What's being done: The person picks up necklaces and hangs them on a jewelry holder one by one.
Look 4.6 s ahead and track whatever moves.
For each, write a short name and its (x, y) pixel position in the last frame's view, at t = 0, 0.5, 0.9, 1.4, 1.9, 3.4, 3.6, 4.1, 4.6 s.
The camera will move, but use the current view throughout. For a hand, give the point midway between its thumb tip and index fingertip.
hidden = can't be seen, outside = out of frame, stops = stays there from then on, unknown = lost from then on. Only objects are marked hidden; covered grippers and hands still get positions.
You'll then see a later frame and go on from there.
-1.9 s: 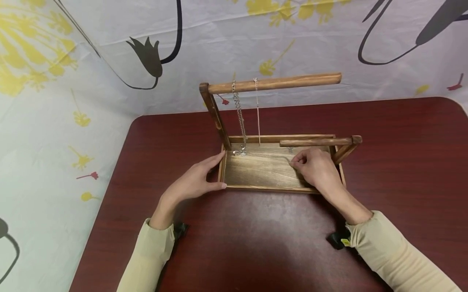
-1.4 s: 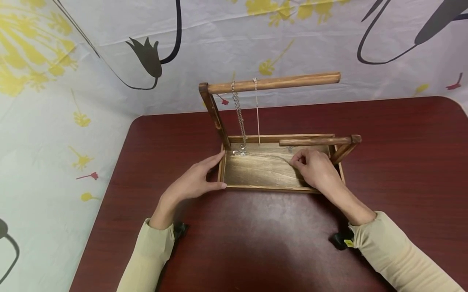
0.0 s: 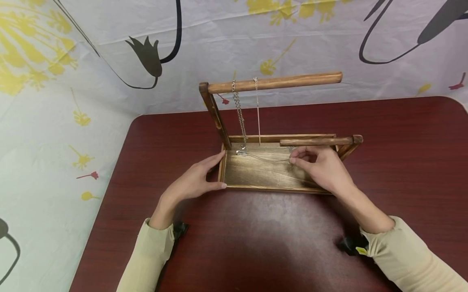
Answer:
thin chain necklace with dark pendant: (266, 159) (269, 161) (271, 162) (276, 164) (288, 164) (314, 153) (319, 152) (333, 145) (345, 136)
right hand: (294, 158) (294, 159) (295, 160) (295, 161) (301, 155) (336, 136) (343, 134) (362, 122) (380, 111)

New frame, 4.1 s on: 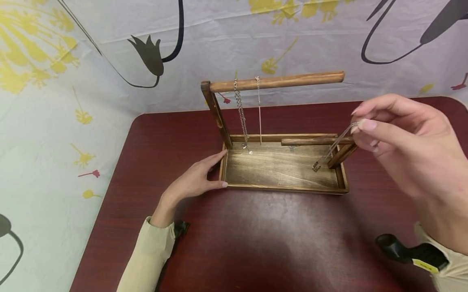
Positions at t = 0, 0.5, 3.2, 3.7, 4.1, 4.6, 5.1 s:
thin chain necklace with dark pendant: (334, 144) (347, 135) hidden hidden hidden (353, 79) (346, 79)
right hand: (364, 121) (382, 110) unknown

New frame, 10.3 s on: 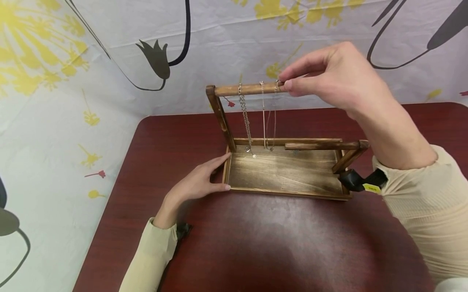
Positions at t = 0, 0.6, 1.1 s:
right hand: (285, 82) (296, 81) (306, 86)

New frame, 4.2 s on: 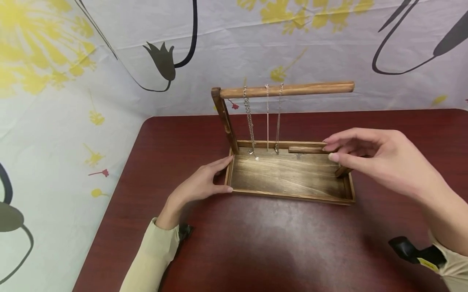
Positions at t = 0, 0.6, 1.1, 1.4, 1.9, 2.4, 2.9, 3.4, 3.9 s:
right hand: (333, 150) (327, 163) (319, 171) (313, 175) (309, 177) (308, 169) (306, 165) stops

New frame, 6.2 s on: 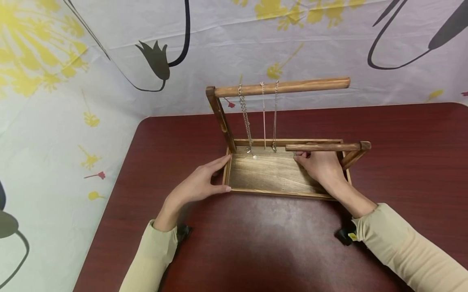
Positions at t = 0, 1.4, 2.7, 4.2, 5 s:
fine silver necklace with small pendant: (273, 154) (273, 154) (274, 162) (276, 166) (281, 172)
right hand: (304, 157) (305, 156) (297, 156) (297, 165) (299, 168)

